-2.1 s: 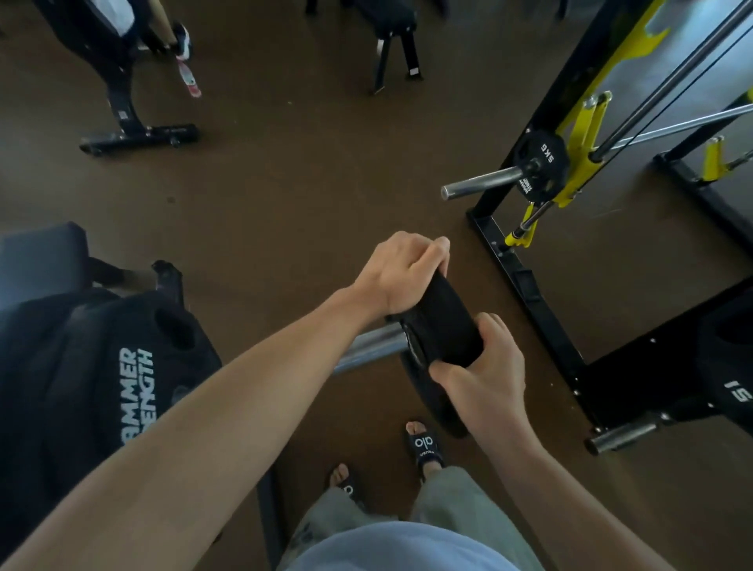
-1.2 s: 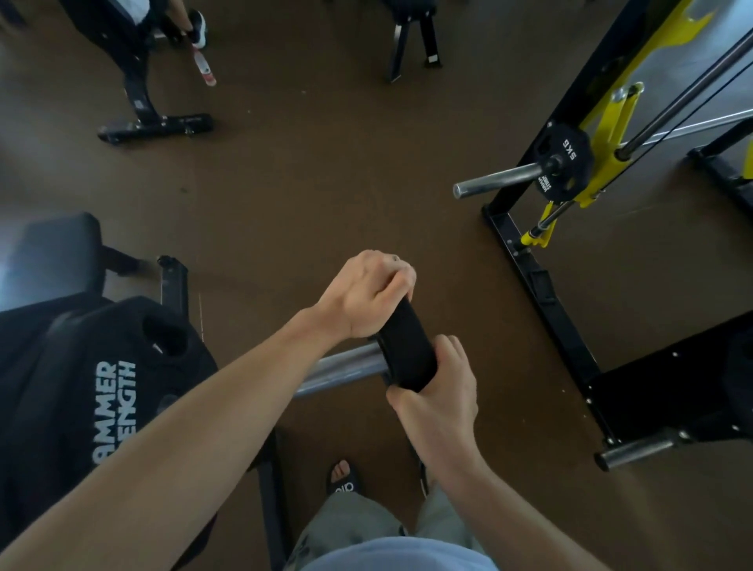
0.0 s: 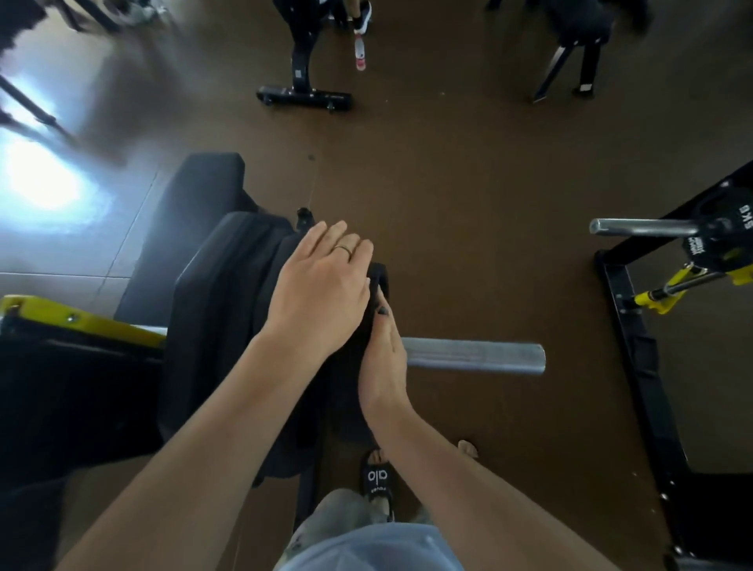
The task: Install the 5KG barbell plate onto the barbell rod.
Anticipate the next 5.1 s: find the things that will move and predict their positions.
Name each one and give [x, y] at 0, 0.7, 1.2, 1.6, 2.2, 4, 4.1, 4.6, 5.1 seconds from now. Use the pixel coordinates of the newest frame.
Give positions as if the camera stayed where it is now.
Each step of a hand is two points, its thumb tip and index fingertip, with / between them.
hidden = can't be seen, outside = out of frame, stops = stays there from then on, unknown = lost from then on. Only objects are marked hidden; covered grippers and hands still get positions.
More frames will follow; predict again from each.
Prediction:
round black weight plate: [354, 359] [340, 366] outside hidden hidden hidden hidden hidden hidden
left hand: [362, 273]/[359, 240] [294, 331]/[266, 275] outside outside outside outside outside outside outside
right hand: [374, 309]/[370, 283] [356, 304]/[339, 293] outside outside outside outside outside outside outside

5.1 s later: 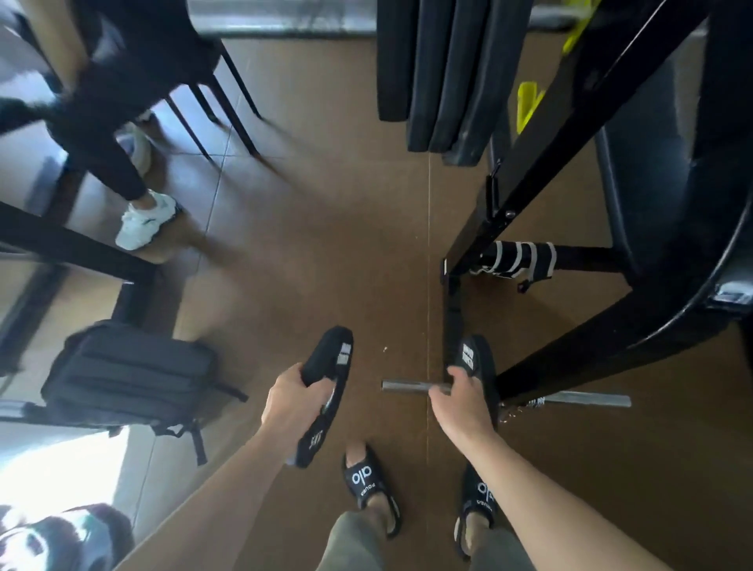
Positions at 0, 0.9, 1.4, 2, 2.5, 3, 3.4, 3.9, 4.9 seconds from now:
black 5KG weight plate: [324, 396] [272, 237] [147, 53] outside outside outside [317, 0] [385, 18] outside
left hand: [329, 384]/[327, 378] [220, 208]/[196, 192] outside outside outside outside outside outside [418, 348]/[478, 340]
right hand: [435, 385]/[446, 364] [253, 243]/[269, 218] [104, 32]/[142, 41] outside outside outside [245, 28]/[283, 40] [314, 22]/[336, 9] [395, 433]/[431, 449]

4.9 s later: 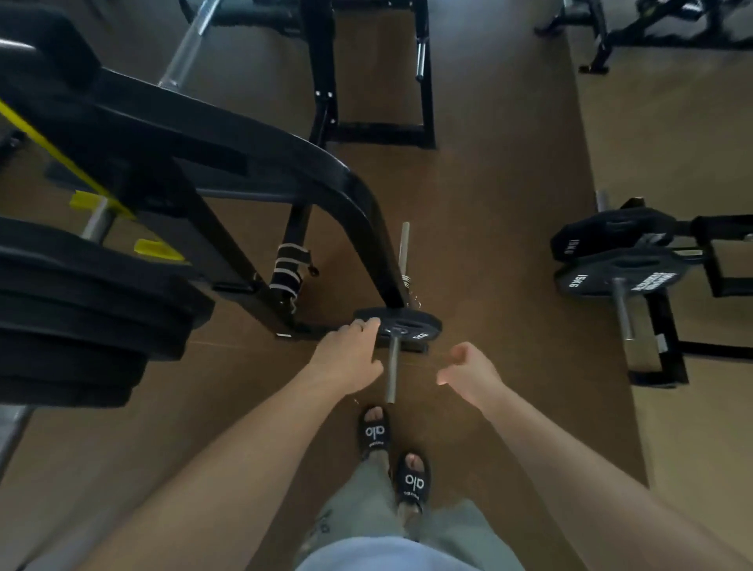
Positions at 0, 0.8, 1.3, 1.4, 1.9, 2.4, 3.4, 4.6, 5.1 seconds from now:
black 5KG weight plate: [399, 326] [409, 319] [402, 396] [404, 415] [509, 339] [625, 100] outside outside outside
left hand: [380, 356]/[377, 314] [398, 315]/[397, 306] [390, 394]/[394, 386] [393, 415]/[396, 407] [494, 335]/[495, 325] [577, 78]/[579, 109] outside outside outside
right hand: [439, 379]/[449, 355] [425, 323]/[414, 316] [415, 396]/[407, 387] [423, 411]/[413, 408] [534, 341]/[526, 340] [656, 79]/[644, 81] outside outside outside

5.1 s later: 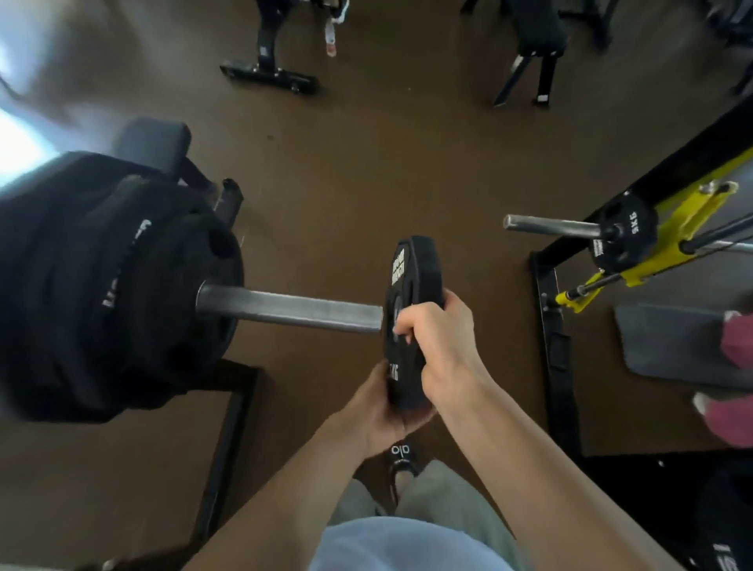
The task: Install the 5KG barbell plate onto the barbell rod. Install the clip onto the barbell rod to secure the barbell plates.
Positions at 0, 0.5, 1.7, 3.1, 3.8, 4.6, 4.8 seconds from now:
black 5KG weight plate: [412, 323] [394, 317] [222, 303] hidden hidden hidden hidden
left hand: [399, 363]/[419, 376] [379, 363]/[397, 367] [170, 390]/[210, 356] outside outside outside outside
right hand: [395, 332]/[405, 292] [376, 327]/[386, 290] [237, 230]/[245, 240] outside outside outside outside

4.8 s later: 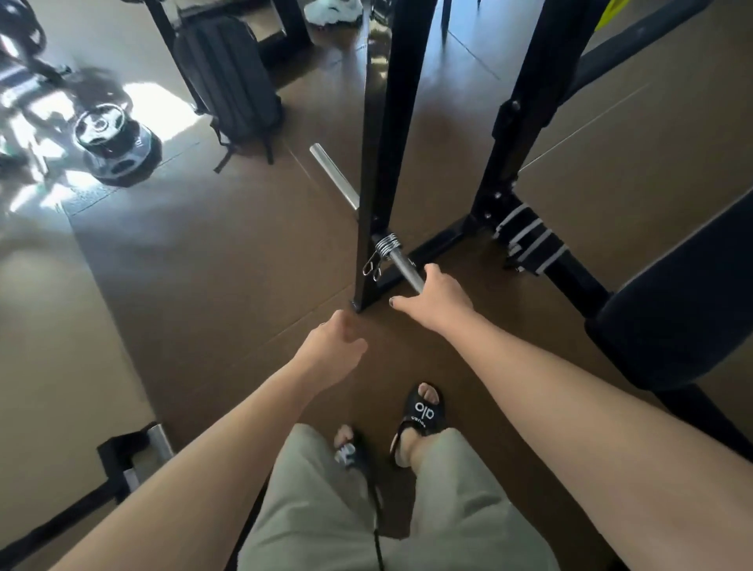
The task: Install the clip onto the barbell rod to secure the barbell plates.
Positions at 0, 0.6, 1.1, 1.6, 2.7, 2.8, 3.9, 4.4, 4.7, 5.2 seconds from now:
metal spring barbell clip: [385, 252] [383, 260] [466, 323] [512, 336] hidden hidden hidden hidden hidden hidden
left hand: [358, 341]/[353, 326] [350, 285]/[356, 278] [409, 259]/[419, 249] [476, 371]/[537, 317] unknown
right hand: [390, 298]/[425, 271] [377, 255]/[404, 248] [457, 329]/[466, 317] [512, 341]/[542, 330] unknown

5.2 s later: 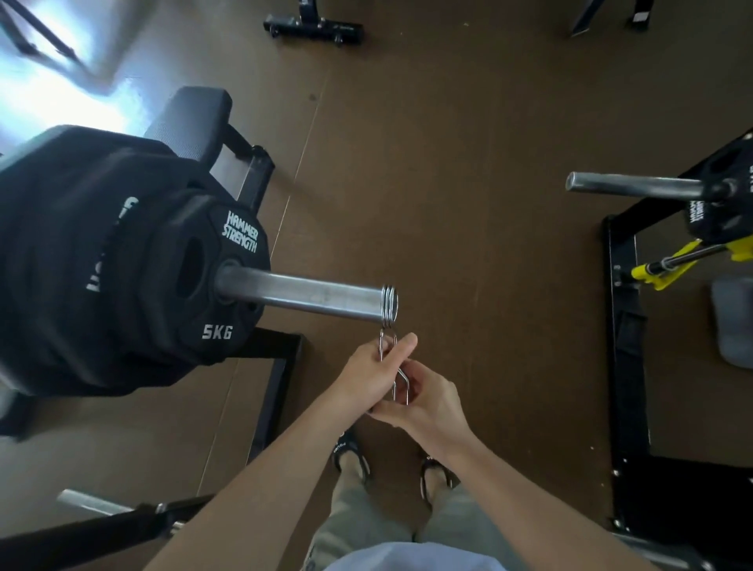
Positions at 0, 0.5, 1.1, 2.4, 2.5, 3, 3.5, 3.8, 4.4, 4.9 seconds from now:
metal spring barbell clip: [391, 337] [341, 323] [303, 342] [242, 327] [241, 326] [240, 329] [242, 330] [242, 329] [239, 322] [239, 322]
left hand: [413, 334]/[406, 366] [357, 327]/[355, 347] [317, 310]/[328, 271] [243, 279]/[255, 262] [242, 278]/[254, 260] [240, 279]/[252, 267] [241, 278]/[259, 266] [237, 280]/[255, 262] [163, 380]/[186, 351] outside
right hand: [375, 411]/[383, 380] [320, 391]/[328, 356] [280, 377]/[303, 353] [224, 371]/[259, 340] [224, 368]/[259, 351] [228, 369]/[256, 354] [225, 366]/[254, 348] [222, 369]/[260, 337] [212, 445]/[229, 429] outside

